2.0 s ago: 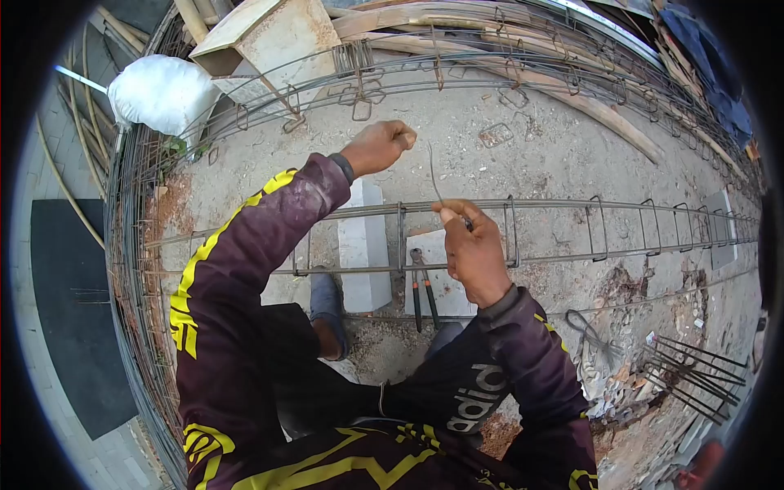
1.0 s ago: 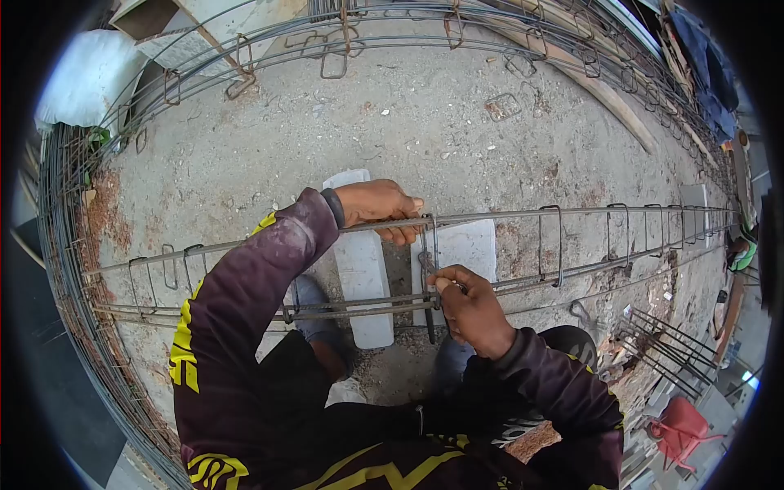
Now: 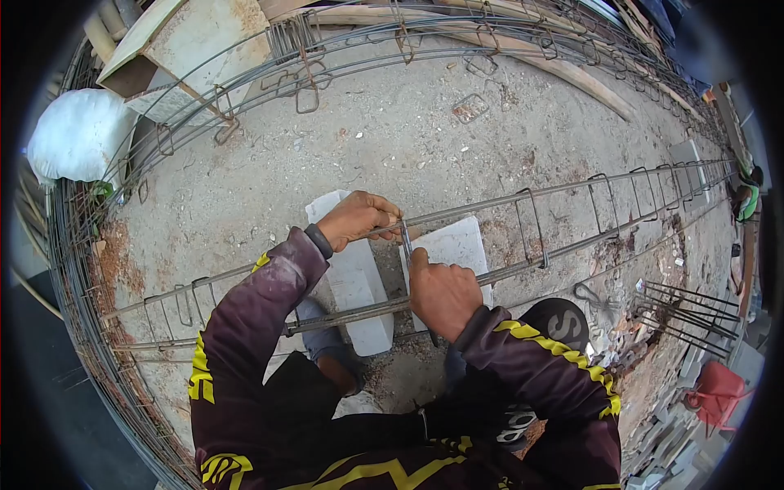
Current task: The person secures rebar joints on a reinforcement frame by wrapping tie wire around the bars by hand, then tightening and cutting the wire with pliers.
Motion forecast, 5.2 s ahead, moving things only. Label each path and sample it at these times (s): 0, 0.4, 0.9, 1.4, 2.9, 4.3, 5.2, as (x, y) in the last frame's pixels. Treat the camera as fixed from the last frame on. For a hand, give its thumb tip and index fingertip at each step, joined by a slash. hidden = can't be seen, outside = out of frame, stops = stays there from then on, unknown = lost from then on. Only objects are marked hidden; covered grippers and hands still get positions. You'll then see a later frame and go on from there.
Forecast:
folded bundle of thin tie wire: (408, 247) (411, 251) (407, 250) (413, 229) (415, 187) (440, 217) (457, 203)
left hand: (395, 219)/(400, 218) (397, 219)/(400, 218) (408, 218)/(398, 218) stops
right hand: (417, 278)/(426, 267) (416, 282)/(419, 265) (417, 278)/(421, 271) (423, 237)/(423, 237) (421, 193)/(403, 182) (440, 236)/(442, 216) (459, 241)/(454, 212)

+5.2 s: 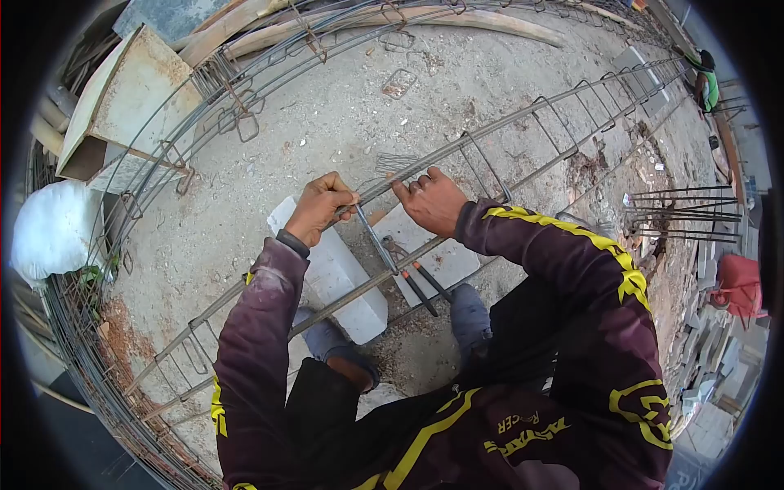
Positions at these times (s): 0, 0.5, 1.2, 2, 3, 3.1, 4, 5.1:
folded bundle of thin tie wire: (397, 167) (403, 170) (379, 207) hidden (393, 214) (378, 215) (358, 197) (358, 187)
left hand: (354, 194)/(348, 197) (356, 194)/(345, 196) (353, 195)/(345, 198) (353, 195)/(344, 197) (354, 210)/(349, 201) (361, 217)/(347, 199) (354, 209)/(342, 206) (352, 207)/(325, 202)
right hand: (414, 202)/(400, 177) (412, 202)/(396, 176) (381, 228)/(380, 204) (374, 222)/(370, 222) (378, 203)/(378, 203) (371, 198)/(374, 194) (360, 190)/(354, 187) (357, 185)/(364, 179)

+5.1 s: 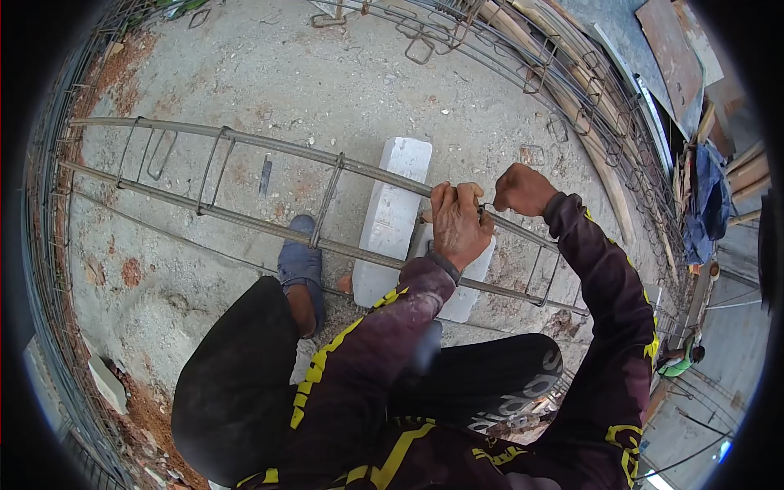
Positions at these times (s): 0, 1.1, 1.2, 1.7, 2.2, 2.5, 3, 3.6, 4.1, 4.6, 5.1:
pliers with black and orange handles: hidden hidden (445, 309) (552, 305) (554, 195) (537, 191) (528, 179) (518, 178) (522, 233) (512, 237) (507, 236)
folded bundle of thin tie wire: (490, 205) (521, 190) stops
left hand: (482, 215)/(477, 192) (495, 222)/(482, 220) (493, 218)/(479, 215) (491, 217)/(480, 221) (489, 216)/(479, 223) (487, 217)/(476, 219) (487, 217)/(477, 220) (489, 216)/(477, 217) (482, 225)/(472, 217) (485, 228)/(481, 218) (481, 228)/(479, 217)
right hand: (499, 206)/(503, 207) (424, 312)/(447, 287) (435, 330)/(438, 316) (553, 353)/(548, 313) (602, 208)/(556, 176) (584, 195)/(545, 166) (575, 165)/(528, 149) (555, 146)/(529, 135) (561, 255)/(558, 240) (550, 272)/(549, 251) (542, 271)/(540, 248)

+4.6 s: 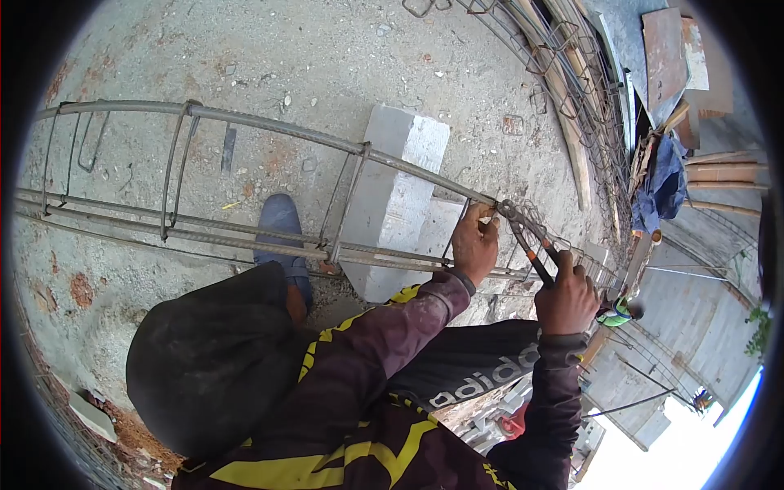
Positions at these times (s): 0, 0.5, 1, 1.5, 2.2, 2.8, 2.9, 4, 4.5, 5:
pliers with black and orange handles: (532, 244) (529, 244) (546, 223) (513, 215) (529, 211) (535, 212) (535, 212) (532, 208) (532, 207) (614, 237)
folded bundle of thin tie wire: (539, 193) (539, 193) (539, 193) hidden hidden hidden hidden hidden hidden (592, 205)
left hand: (494, 220)/(490, 209) (492, 221)/(488, 208) (493, 221)/(489, 208) (529, 259)/(538, 228) (582, 235)/(588, 172) (579, 225)/(581, 184) (581, 227)/(580, 196) (581, 221)/(586, 179) (578, 220)/(579, 182) (606, 149)/(618, 142)
right hand: (561, 279)/(564, 262) (556, 279)/(559, 260) (572, 242)/(575, 226) (549, 277)/(552, 279) (598, 229)/(601, 210) (598, 227)/(605, 206) (601, 224)/(603, 205) (604, 217)/(605, 211) (599, 216)/(601, 188) (628, 296)/(601, 302)

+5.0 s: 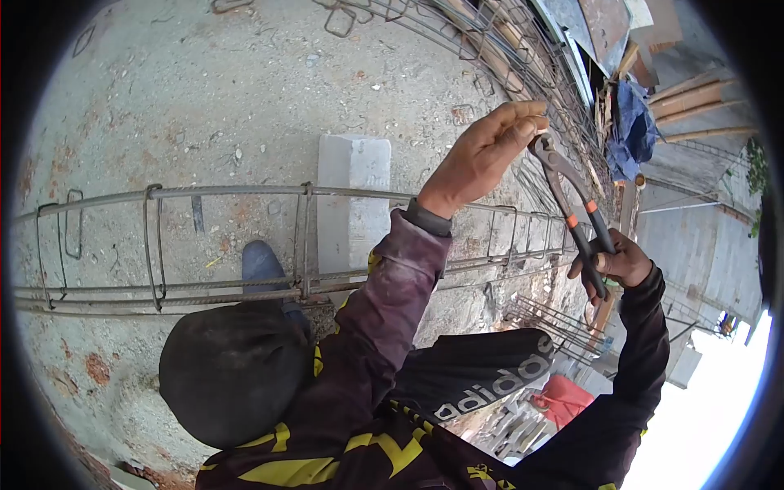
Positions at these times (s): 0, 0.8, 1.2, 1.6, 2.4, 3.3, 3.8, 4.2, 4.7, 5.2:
pliers with black and orange handles: (572, 203) (579, 207) (554, 256) (559, 277) (521, 238) stops
folded bundle of thin tie wire: (534, 181) (497, 190) (486, 225) (507, 244) (557, 282) (561, 292) (514, 309) (495, 314) (478, 296) (473, 281)
left hand: (530, 123)/(547, 110) (505, 145)/(508, 137) (544, 197)/(534, 207) (548, 224)/(537, 232) (585, 266)/(581, 265) (592, 281)/(588, 276) (548, 288)/(541, 282) (533, 289)/(526, 289) (522, 278)/(516, 268) (505, 255)/(497, 252)
right hand: (598, 260)/(576, 271) (604, 263)/(574, 219) (549, 290)/(535, 275) (554, 297)/(544, 287) (566, 275)/(560, 270) (586, 283)/(573, 278) (538, 290)/(530, 286) (516, 300)/(506, 296) (501, 293)/(491, 291) (498, 273)/(487, 273)

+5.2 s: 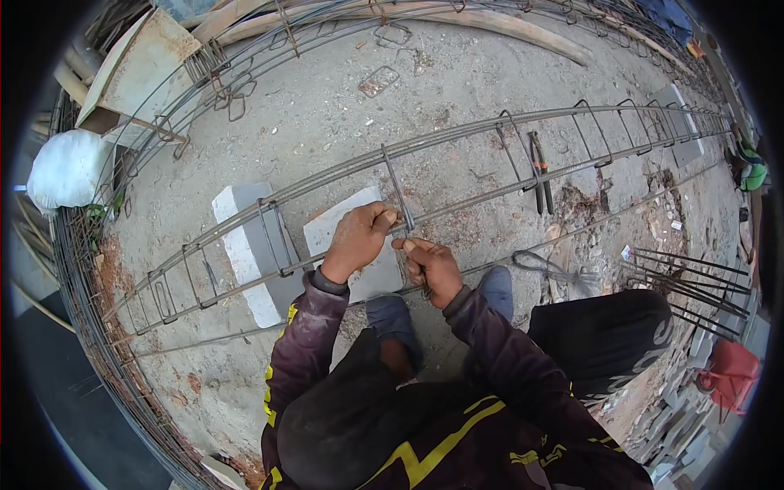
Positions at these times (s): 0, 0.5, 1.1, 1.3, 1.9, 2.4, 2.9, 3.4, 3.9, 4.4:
folded bundle of thin tie wire: (409, 263) (412, 258) (415, 252) (408, 249) (414, 219) (430, 215) (455, 196) (458, 201) (430, 244) (419, 236)
left hand: (391, 215)/(392, 215) (406, 229)/(395, 219) (414, 226)/(399, 224) (406, 233)/(398, 225) (408, 228)/(395, 230) stops
right hand: (407, 243)/(395, 248) (407, 239)/(397, 248) (417, 257)/(421, 234) (417, 259)/(419, 229) (426, 211)/(424, 211) (430, 204)/(426, 207) (429, 177)/(424, 178) (447, 243)/(444, 221) (433, 249)/(430, 240) (421, 239)/(413, 219)

